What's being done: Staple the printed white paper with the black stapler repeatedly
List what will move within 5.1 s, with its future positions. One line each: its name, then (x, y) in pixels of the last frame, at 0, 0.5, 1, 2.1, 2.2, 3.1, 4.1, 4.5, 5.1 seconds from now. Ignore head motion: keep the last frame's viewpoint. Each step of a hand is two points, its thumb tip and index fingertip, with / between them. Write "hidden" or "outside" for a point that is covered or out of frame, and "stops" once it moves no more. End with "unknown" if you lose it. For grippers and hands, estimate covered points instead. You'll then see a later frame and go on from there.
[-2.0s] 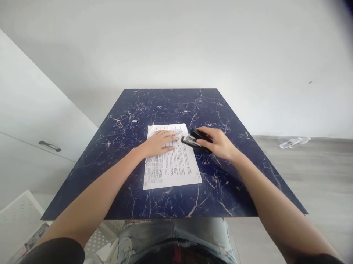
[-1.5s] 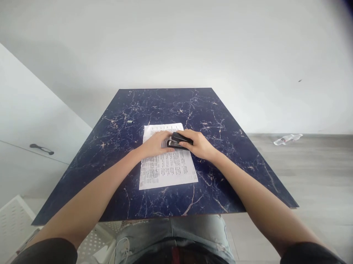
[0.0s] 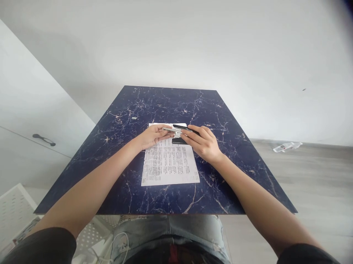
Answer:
black stapler with orange button: (183, 134) (187, 138) (182, 136) (185, 140) (185, 140) (184, 140) (184, 144) (209, 137) (203, 151)
small silver staple strip: (134, 118) (134, 118) (134, 118) (153, 125) (155, 126) (168, 136) hidden hidden hidden
small silver staple strip: (168, 131) (152, 122) hidden hidden hidden (209, 120) stops
left hand: (169, 132)/(173, 129) (160, 117)/(164, 118) (181, 142)/(182, 139) (144, 122)/(147, 122) (155, 126)/(157, 127) (168, 137)/(171, 139) (175, 145)/(176, 137) (173, 142)/(176, 132) (178, 156)/(186, 147)
right hand: (190, 139)/(178, 138) (187, 143)/(187, 140) (183, 143)/(177, 143) (209, 127)/(206, 120) (209, 125)/(206, 118) (187, 139)/(181, 135) (185, 148)/(181, 141) (209, 139)/(205, 133) (199, 160)/(192, 154)

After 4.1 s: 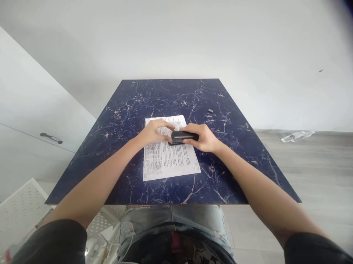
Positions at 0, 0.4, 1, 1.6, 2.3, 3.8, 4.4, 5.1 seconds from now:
black stapler with orange button: (184, 137) (210, 129) (203, 144) (196, 149) (198, 152) (193, 149) (204, 141) (199, 135)
printed white paper: (170, 148) (170, 148) (170, 148) (170, 148) (170, 148) (170, 148) (170, 148) (160, 141)
left hand: (174, 139)/(174, 130) (172, 135)/(175, 125) (177, 149)/(186, 140) (178, 153)/(186, 143) (178, 151)/(186, 143) (178, 152)/(186, 144) (175, 152)/(185, 139) (169, 131)/(168, 120)
right hand: (183, 141)/(179, 134) (209, 131)/(205, 125) (198, 153)/(191, 147) (188, 157)/(181, 153) (191, 158)/(184, 155) (180, 158)/(178, 153) (198, 146)/(198, 144) (195, 138)/(198, 136)

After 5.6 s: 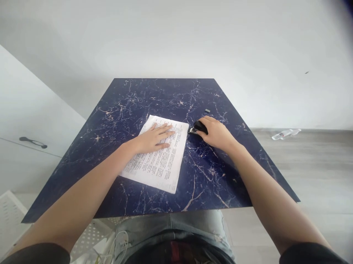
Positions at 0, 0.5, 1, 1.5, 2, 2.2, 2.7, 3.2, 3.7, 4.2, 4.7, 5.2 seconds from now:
black stapler with orange button: (199, 128) (205, 125) (204, 127) (204, 126) (206, 123) (205, 124) (205, 124) (202, 127) (202, 130) (199, 130) stops
printed white paper: (158, 153) (156, 156) (153, 158) (157, 156) (167, 151) (167, 159) (164, 164) (164, 167) (171, 179) stops
left hand: (170, 146)/(177, 132) (168, 139)/(169, 126) (161, 132)/(157, 119) (155, 127)/(155, 118) (155, 125)/(155, 113) (158, 129)/(162, 124) (158, 131)/(162, 127) (177, 140)/(181, 130) (178, 146)/(190, 138) (179, 155)/(195, 148) (181, 155)/(195, 147) (182, 155)/(196, 148)
right hand: (198, 131)/(198, 128) (203, 128)/(206, 127) (202, 130)/(204, 129) (201, 129)/(203, 127) (202, 128)/(198, 118) (203, 127)/(198, 116) (203, 126)/(197, 116) (199, 129)/(192, 120) (197, 123)/(194, 126) (194, 118)/(196, 131) stops

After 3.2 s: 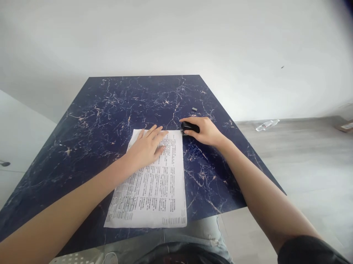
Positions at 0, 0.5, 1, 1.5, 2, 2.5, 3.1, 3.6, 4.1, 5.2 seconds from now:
black stapler with orange button: (190, 128) (189, 130) (185, 131) (184, 132) (184, 132) (182, 134) (189, 130) (194, 129) (193, 127) (200, 126)
printed white paper: (151, 176) (160, 189) (160, 189) (160, 189) (160, 189) (160, 189) (160, 189) (160, 189) (152, 175) (147, 162)
left hand: (163, 145)/(168, 133) (165, 152)/(177, 141) (167, 162)/(183, 152) (169, 161)/(183, 151) (170, 161)/(184, 151) (171, 161)/(183, 152) (169, 161)/(181, 152) (167, 158)/(180, 151) (161, 143)/(168, 137) (162, 146)/(166, 130)
right hand: (186, 131)/(179, 121) (184, 125)/(180, 128) (180, 120)/(183, 133) (179, 121)/(182, 133) (179, 120)/(182, 133) (181, 123)/(184, 134) (189, 116)/(189, 128) (188, 132)/(189, 125) (192, 129)/(189, 123) (205, 111)/(203, 112)

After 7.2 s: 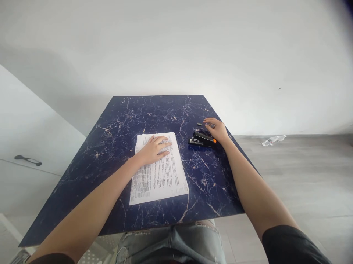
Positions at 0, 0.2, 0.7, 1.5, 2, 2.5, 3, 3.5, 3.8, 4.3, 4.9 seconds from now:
black stapler with orange button: (202, 139) (199, 138) (160, 155) (189, 155) (111, 154) (117, 155) (117, 155) (120, 155) (161, 151) (176, 148) (174, 148)
printed white paper: (158, 167) (161, 170) (167, 176) (193, 172) (115, 170) (110, 171) (110, 171) (119, 171) (158, 166) (174, 163) (174, 163)
small silver staple strip: (199, 124) (199, 124) (199, 124) (199, 124) (199, 124) (195, 125) (117, 127) hidden hidden hidden hidden
left hand: (167, 152)/(172, 145) (172, 155)/(176, 148) (137, 128)/(142, 131) (125, 126)/(130, 129) (72, 139)/(76, 145) (78, 139)/(82, 143) (78, 141)/(83, 145) (80, 141)/(85, 145) (88, 143)/(93, 147) (167, 158)/(165, 144) (162, 150)/(160, 135)
right hand: (206, 125)/(202, 124) (197, 142)/(197, 138) (161, 161)/(162, 157) (191, 162)/(182, 149) (111, 164)/(103, 153) (199, 125)/(197, 126) (122, 128)/(124, 129) (123, 162)/(121, 157) (162, 157)/(160, 151) (184, 148)/(178, 147) (175, 154)/(171, 146)

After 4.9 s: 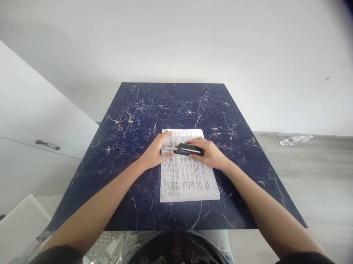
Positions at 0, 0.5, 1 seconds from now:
left hand: (176, 152)/(174, 133) (170, 143)/(172, 142) (168, 149)/(171, 150)
right hand: (190, 156)/(185, 148) (193, 150)/(180, 146) (186, 151)/(188, 139)

